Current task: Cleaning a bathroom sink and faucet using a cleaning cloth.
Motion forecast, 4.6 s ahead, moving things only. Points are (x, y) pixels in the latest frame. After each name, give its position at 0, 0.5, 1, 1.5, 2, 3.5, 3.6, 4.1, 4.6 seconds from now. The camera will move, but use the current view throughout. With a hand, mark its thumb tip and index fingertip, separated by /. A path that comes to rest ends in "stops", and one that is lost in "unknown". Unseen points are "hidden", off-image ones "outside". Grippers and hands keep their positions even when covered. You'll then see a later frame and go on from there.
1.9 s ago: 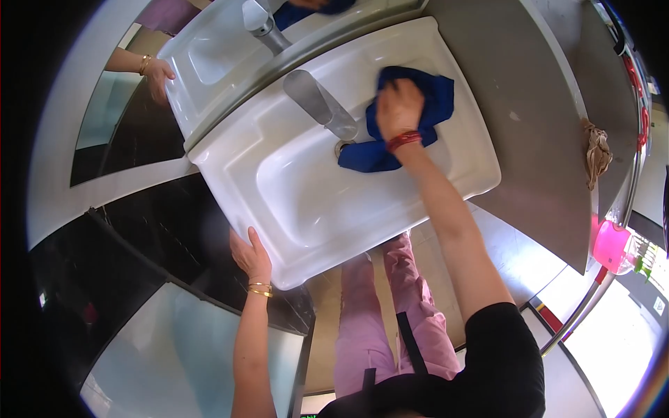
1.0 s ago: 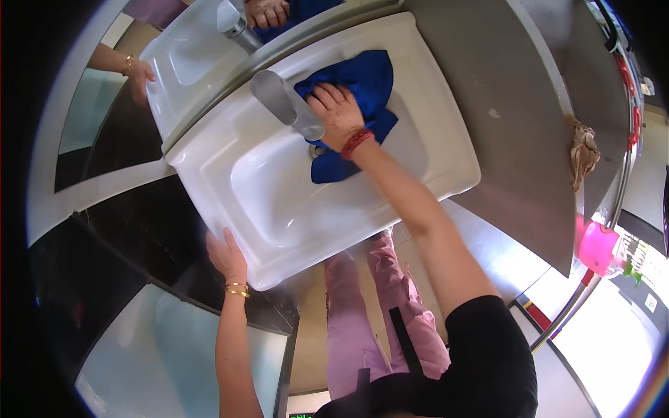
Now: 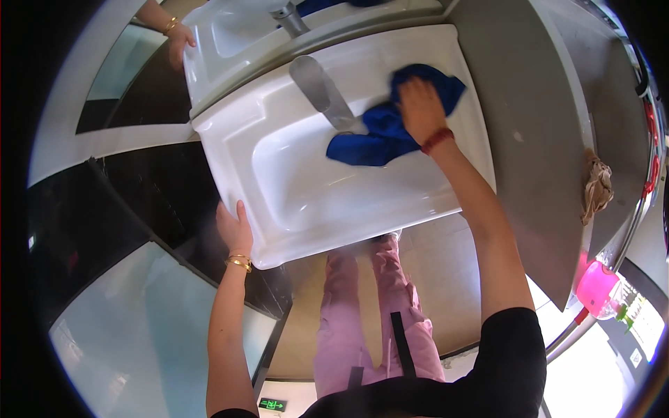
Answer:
blue cleaning cloth: (395, 118) (346, 121) (303, 183) (408, 134) (369, 189) (447, 121) (448, 107) (418, 110) (396, 109)
right hand: (397, 102)/(397, 84) (293, 121)/(299, 102) (277, 231)/(268, 219) (379, 173)/(385, 160) (356, 255)/(352, 241) (430, 95)/(433, 86) (426, 79)/(439, 68) (402, 95)/(402, 82) (352, 100)/(352, 82)

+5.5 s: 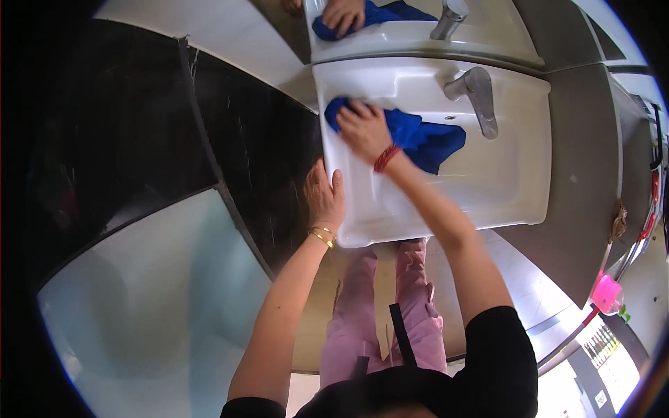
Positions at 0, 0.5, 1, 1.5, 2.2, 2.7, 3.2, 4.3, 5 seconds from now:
blue cleaning cloth: (406, 133) (428, 142) (482, 157) (413, 195) (402, 221) (448, 179) (456, 179) (480, 156) (499, 145)
chrome faucet lever handle: (479, 91) (479, 91) (479, 91) (479, 91) (479, 91) (479, 91) (473, 74) (479, 82) (479, 82)
left hand: (336, 172)/(319, 159) (342, 165)/(324, 153) (328, 167)/(308, 158) (316, 171)/(295, 164) (322, 169)/(299, 160) (476, 118)/(494, 93) (469, 95)/(474, 90) (393, 235)/(391, 217) (395, 245)/(393, 232)
right hand: (341, 133)/(336, 117) (370, 130)/(374, 118) (478, 150)/(492, 135) (411, 206)/(414, 198) (399, 235)/(400, 223) (460, 164)/(446, 164) (478, 168)/(458, 161) (482, 167)/(476, 154) (506, 147)/(505, 127)

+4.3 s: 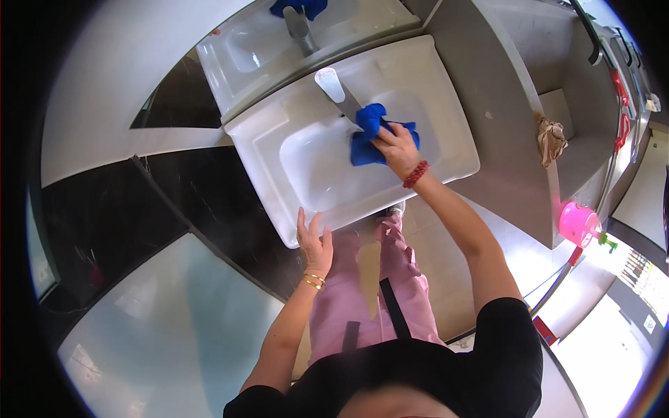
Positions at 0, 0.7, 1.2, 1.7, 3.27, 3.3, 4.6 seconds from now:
blue cleaning cloth: (378, 137) (386, 120) (341, 100) (411, 139) (387, 158) (382, 158) (345, 158)
left hand: (328, 228)/(321, 214) (335, 236)/(330, 225) (337, 236)/(334, 227) (334, 235)/(331, 225) (353, 146)/(353, 146) (352, 148)/(352, 148) (308, 158)/(313, 159)
right hand: (385, 145)/(373, 137) (396, 119)/(384, 103) (353, 109)/(340, 105) (405, 133)/(412, 127) (385, 143)/(379, 139) (384, 143)/(377, 139) (363, 141)/(370, 129)

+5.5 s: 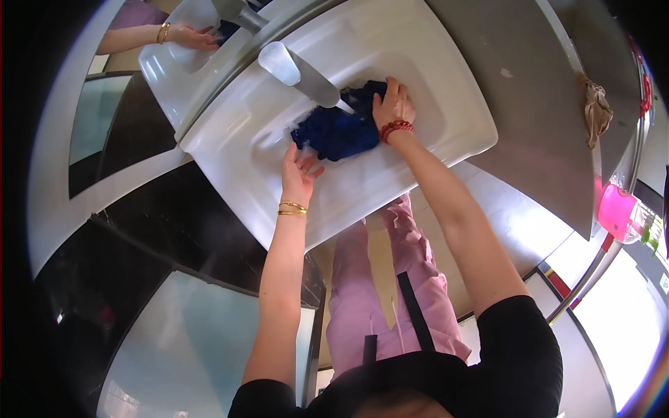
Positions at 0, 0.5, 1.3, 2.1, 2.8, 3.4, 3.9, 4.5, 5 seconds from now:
blue cleaning cloth: (341, 126) (301, 160) (298, 159) (294, 167) (303, 149) (331, 145) (327, 173) (332, 160) (324, 168)
left hand: (292, 143)/(304, 145) (307, 142)/(315, 135) (279, 139)/(303, 131) (277, 145)/(302, 141) (273, 151)/(296, 137) (306, 137)/(316, 139) (314, 170)/(314, 166) (318, 163)/(315, 163) (296, 187)/(291, 180)
right hand: (365, 101)/(380, 85) (293, 152)/(305, 140) (284, 170)/(294, 154) (275, 180)/(283, 166) (280, 163)/(289, 150) (334, 129)/(344, 112) (339, 140)/(344, 130) (349, 113)/(349, 113) (377, 145)/(370, 136)

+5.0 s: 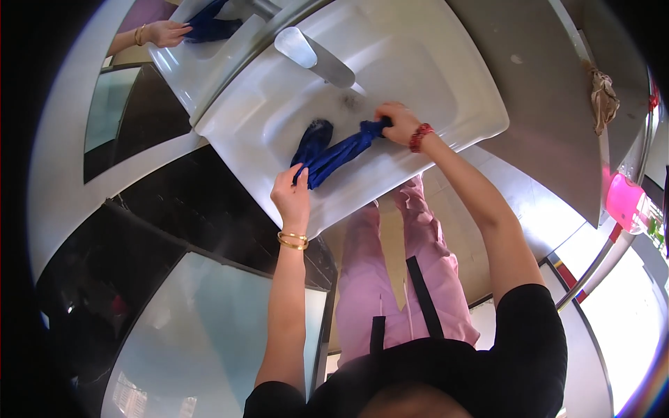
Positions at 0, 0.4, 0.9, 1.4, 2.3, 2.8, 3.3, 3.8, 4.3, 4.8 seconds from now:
blue cleaning cloth: (333, 153) (343, 146) (373, 121) (370, 158) (333, 127) (338, 113) (334, 132) (307, 146) (343, 145) (346, 136)
left hand: (306, 171)/(301, 164) (315, 166)/(307, 157) (379, 136)/(369, 127) (311, 178)/(302, 167) (298, 120)/(320, 109) (310, 121)/(318, 119) (317, 124)/(328, 117) (289, 133)/(312, 123) (322, 142)/(329, 142) (318, 139)/(323, 138)
right hand: (385, 129)/(378, 120) (403, 121)/(408, 114) (394, 137)/(408, 124) (427, 156)/(455, 139) (308, 145)/(312, 128) (373, 87)/(383, 75) (345, 101)/(356, 95) (293, 150)/(299, 146) (354, 109)/(355, 105) (369, 90)/(373, 92)

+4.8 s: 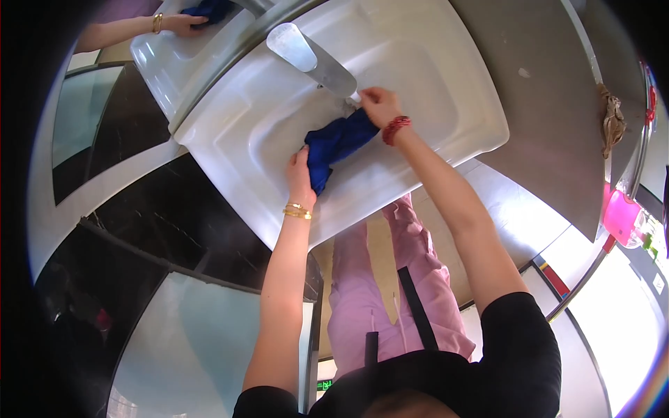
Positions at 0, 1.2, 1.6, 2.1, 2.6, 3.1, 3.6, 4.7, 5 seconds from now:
blue cleaning cloth: (336, 144) (330, 130) (328, 135) (339, 125) (328, 147) (323, 141) (317, 156) (333, 163) (325, 167)
left hand: (305, 147)/(310, 146) (299, 128)/(317, 126) (308, 130)/(313, 128) (315, 142)/(311, 135) (301, 136)/(317, 129) (299, 139)/(317, 135) (319, 176)/(317, 152) (275, 171)/(297, 168) (262, 164)/(297, 163)
right hand: (361, 95)/(365, 97) (333, 120)/(337, 108) (332, 112)/(344, 107) (367, 100)/(379, 82) (311, 129)/(325, 118) (312, 137)/(321, 127) (313, 183)/(309, 158) (373, 118)/(365, 125) (353, 142)/(362, 122)

